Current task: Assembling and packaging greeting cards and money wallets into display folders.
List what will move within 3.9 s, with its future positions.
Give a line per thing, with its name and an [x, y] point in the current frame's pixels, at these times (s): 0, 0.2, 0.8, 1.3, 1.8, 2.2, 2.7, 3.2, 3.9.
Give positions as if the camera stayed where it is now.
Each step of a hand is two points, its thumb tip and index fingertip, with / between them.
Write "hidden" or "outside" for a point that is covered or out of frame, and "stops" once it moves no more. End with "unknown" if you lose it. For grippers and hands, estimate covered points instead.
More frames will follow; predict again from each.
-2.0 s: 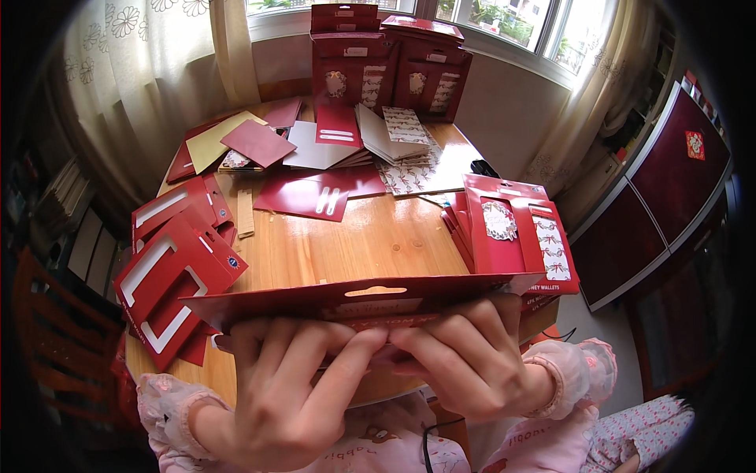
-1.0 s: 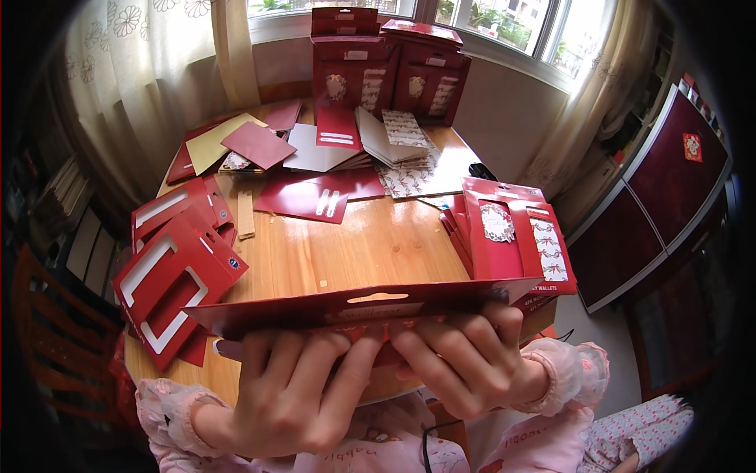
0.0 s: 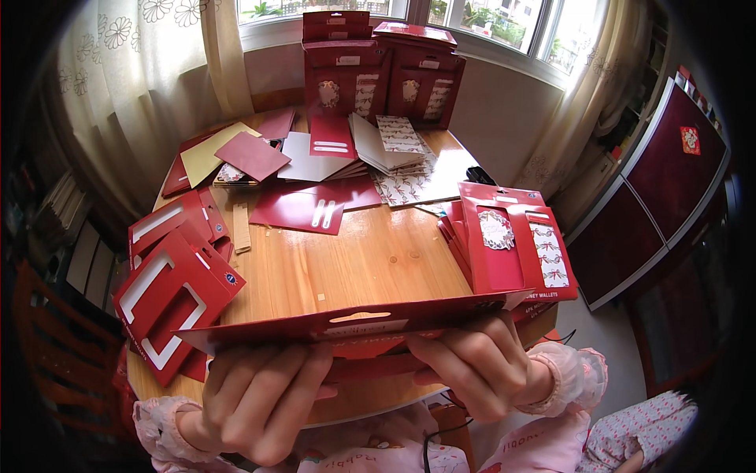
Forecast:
red display folder filled with cards: [364, 346] [362, 343] [361, 338] [360, 345] [363, 347] [355, 342] [346, 344] [341, 374] [330, 354]
left hand: [318, 381]/[309, 349] [311, 379]/[306, 347] [273, 395]/[265, 357] [275, 401]/[273, 368] [309, 394]/[318, 368] [316, 389]/[323, 370] [263, 398]/[276, 365] [253, 422]/[250, 387] [261, 419]/[267, 397]
right hand: [422, 365]/[421, 329] [422, 359]/[422, 325] [422, 359]/[422, 334] [427, 362]/[432, 339] [422, 390]/[408, 355] [399, 387]/[381, 356] [421, 365]/[424, 342] [479, 379]/[430, 351] [399, 390]/[400, 351]

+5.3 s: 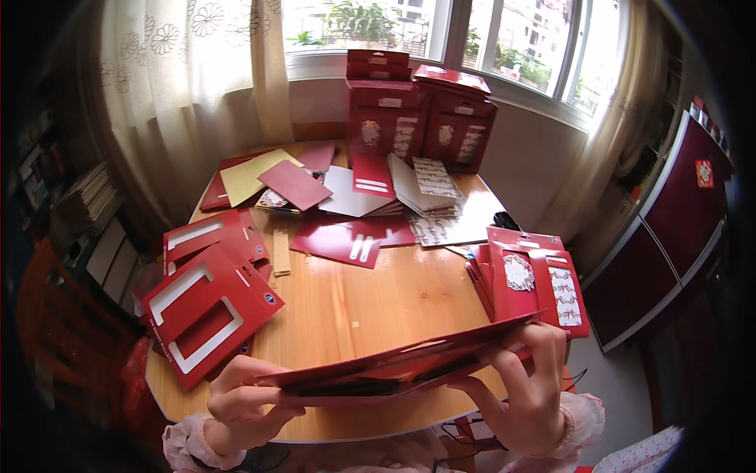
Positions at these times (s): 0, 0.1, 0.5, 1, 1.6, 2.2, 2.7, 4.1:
red display folder filled with cards: [390, 374] [394, 369] [399, 370] [406, 371] [407, 372] [412, 368] [408, 377] [412, 398]
left hand: [309, 405]/[292, 392] [305, 405]/[289, 392] [301, 412]/[272, 394] [304, 412]/[270, 391] [310, 401]/[286, 387] [328, 416]/[312, 396] [332, 419]/[303, 394] [352, 446]/[355, 413]
right hand: [456, 384]/[481, 353] [453, 380]/[483, 351] [450, 384]/[483, 359] [461, 378]/[491, 354] [480, 380]/[515, 357] [475, 364]/[490, 346] [461, 378]/[476, 352] [452, 407]/[459, 398]

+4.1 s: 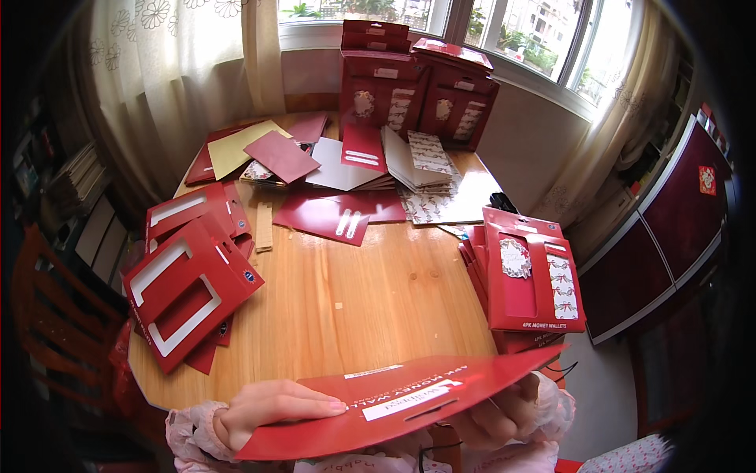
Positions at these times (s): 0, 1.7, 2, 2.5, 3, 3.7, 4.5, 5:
red display folder filled with cards: [396, 396] [360, 318] [369, 329] [371, 337] [374, 342] [378, 343] [376, 340] [374, 335]
left hand: [329, 443]/[332, 411] [319, 263]/[317, 263] [331, 292]/[325, 277] [340, 300]/[339, 285] [339, 305]/[336, 292] [331, 304]/[322, 293] [331, 303]/[326, 294] [319, 292]/[304, 267]
right hand: [439, 407]/[447, 401] [407, 264]/[406, 254] [403, 273]/[403, 266] [395, 300]/[391, 284] [405, 305]/[391, 289] [416, 296]/[408, 283] [422, 297]/[411, 285] [412, 274]/[422, 275]

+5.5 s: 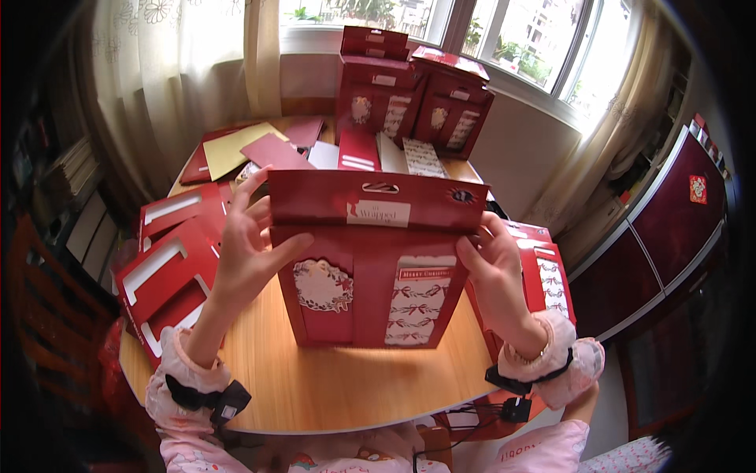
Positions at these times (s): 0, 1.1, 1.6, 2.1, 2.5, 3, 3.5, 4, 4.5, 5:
red display folder filled with cards: [372, 270] [382, 305] [377, 304] [379, 296] [380, 294] [370, 311] [362, 332] [369, 337] stops
left hand: [308, 238]/[270, 163] [320, 316]/[299, 285] [323, 310]/[304, 284] [325, 296]/[303, 270] [326, 289]/[306, 270] [336, 277]/[330, 258] [327, 296]/[317, 287] [336, 298]/[332, 290] [333, 298]/[325, 294] [322, 293]/[315, 292]
right hand: [458, 239]/[459, 224] [481, 301]/[485, 261] [488, 294]/[466, 251] [489, 302]/[509, 283] [469, 291]/[491, 249] [426, 256]/[419, 243] [391, 280]/[400, 262] [396, 293]/[390, 280] [435, 418]/[448, 364] [432, 382]/[431, 356]

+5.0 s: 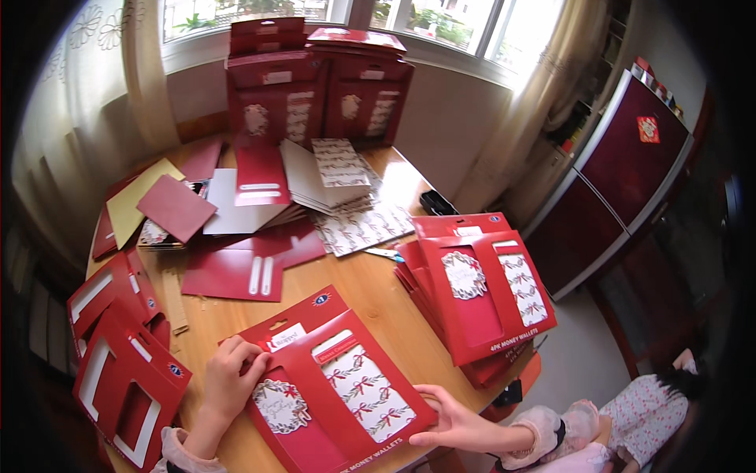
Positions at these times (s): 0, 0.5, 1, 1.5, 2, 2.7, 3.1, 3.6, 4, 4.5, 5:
red display folder filled with cards: [328, 393] [372, 342] [506, 276] [503, 280] [508, 275] stops
left hand: [266, 357]/[258, 358] [182, 345]/[178, 316] [196, 336]/[194, 311] [200, 332]/[199, 307] [200, 331]/[199, 307] [213, 329]/[212, 310] [210, 315]/[216, 302] [191, 323]/[208, 329] [231, 383]/[230, 372] [260, 405]/[260, 393] [279, 397]/[272, 392]
right hand: [412, 430]/[404, 396] [498, 394]/[489, 360] [566, 314]/[555, 301] [556, 314]/[550, 309] [561, 297]/[554, 291] [549, 326]/[549, 296] [299, 463]/[256, 434] [188, 287]/[193, 282] [186, 343]/[197, 340] [200, 388]/[194, 369] [193, 362]/[199, 353]

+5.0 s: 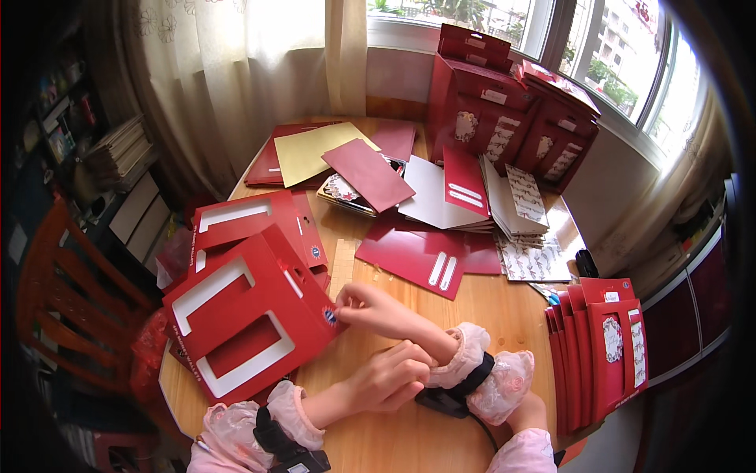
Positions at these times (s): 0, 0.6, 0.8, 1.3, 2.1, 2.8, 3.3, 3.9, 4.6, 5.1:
empty red display folder: [250, 313] [375, 252] [401, 313] [399, 335] [410, 359] [411, 359] [412, 359] [420, 368] stops
red money wallet card with wreath: [449, 194] [449, 194] [449, 194] [449, 194] [449, 194] [449, 194] [453, 201] [489, 229] [370, 274] [366, 266]
left hand: [427, 383]/[423, 376] [425, 389]/[427, 384] [404, 322]/[401, 312] [405, 351]/[394, 302] [384, 299]/[372, 284] [358, 290]/[359, 280] [358, 286]/[360, 279] [395, 314]/[404, 307] [364, 289]/[370, 269] [369, 295]/[374, 267]
right hand: [333, 320]/[339, 314] [480, 221]/[470, 222] [481, 244]/[470, 246] [473, 266]/[466, 266] [452, 277]/[464, 260] [464, 244]/[473, 218] [495, 228]/[496, 196] [529, 233]/[543, 214] [447, 324]/[421, 303] [407, 313]/[420, 303]

